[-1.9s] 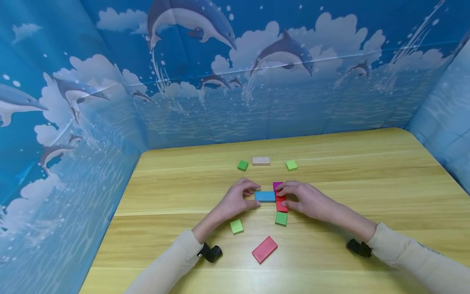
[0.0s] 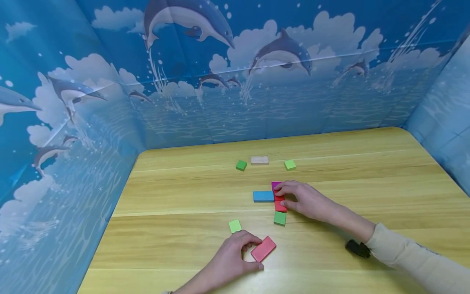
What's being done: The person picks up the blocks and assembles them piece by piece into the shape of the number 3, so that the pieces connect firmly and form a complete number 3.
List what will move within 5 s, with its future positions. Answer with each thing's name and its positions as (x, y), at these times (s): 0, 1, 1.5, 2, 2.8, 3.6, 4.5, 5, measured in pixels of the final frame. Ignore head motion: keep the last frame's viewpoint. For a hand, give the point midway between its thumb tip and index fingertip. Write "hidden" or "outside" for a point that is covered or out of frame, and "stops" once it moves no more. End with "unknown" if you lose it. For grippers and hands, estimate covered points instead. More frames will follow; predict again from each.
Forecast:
red rectangular block: (264, 249) (266, 244) (264, 234) (265, 233) (264, 229) stops
left hand: (271, 255) (270, 244) (269, 235) (270, 234) (269, 230) (261, 225) (245, 229) (246, 225)

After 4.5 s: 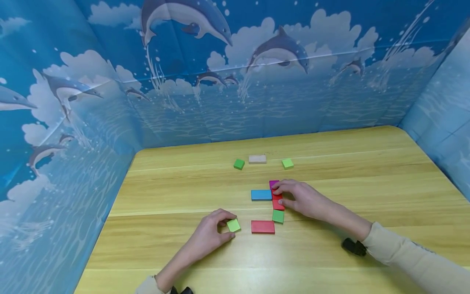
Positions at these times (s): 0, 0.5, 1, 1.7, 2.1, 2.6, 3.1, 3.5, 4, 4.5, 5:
light green square block: (234, 225) (235, 221) (240, 219) (243, 220) stops
left hand: (243, 227) (244, 223) (249, 220) (253, 221) (254, 221) (251, 215) (249, 205) (254, 198) (263, 195) stops

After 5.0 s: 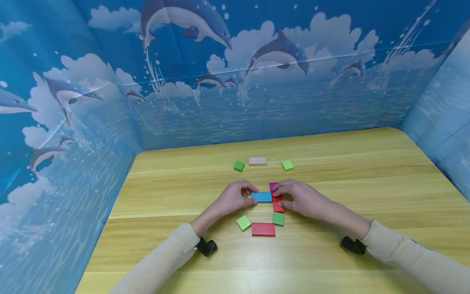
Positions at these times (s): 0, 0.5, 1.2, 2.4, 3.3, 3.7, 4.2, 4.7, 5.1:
light green square block: (288, 165) (288, 165) (288, 165) (286, 166) (278, 172) (274, 175) stops
right hand: (283, 201) (281, 198) (291, 178) (294, 166) (286, 173) (283, 175) (281, 178) stops

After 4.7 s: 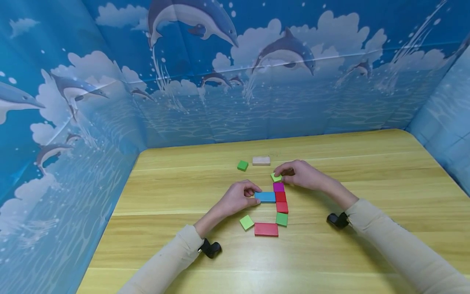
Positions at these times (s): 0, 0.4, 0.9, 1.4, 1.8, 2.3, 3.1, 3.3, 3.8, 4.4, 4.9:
right hand: (284, 178) (284, 179) (285, 176) (286, 181) (285, 195) (287, 200) stops

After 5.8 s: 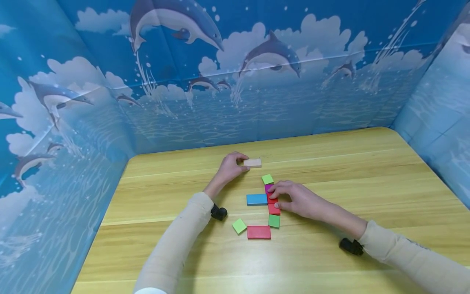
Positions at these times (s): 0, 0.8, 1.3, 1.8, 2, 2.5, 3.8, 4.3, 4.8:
plain wooden rectangular block: (253, 163) (255, 166) (253, 170) stops
left hand: (257, 163) (259, 167) (257, 170) (257, 173) (258, 173) (257, 174) (240, 167) (240, 170) (240, 174)

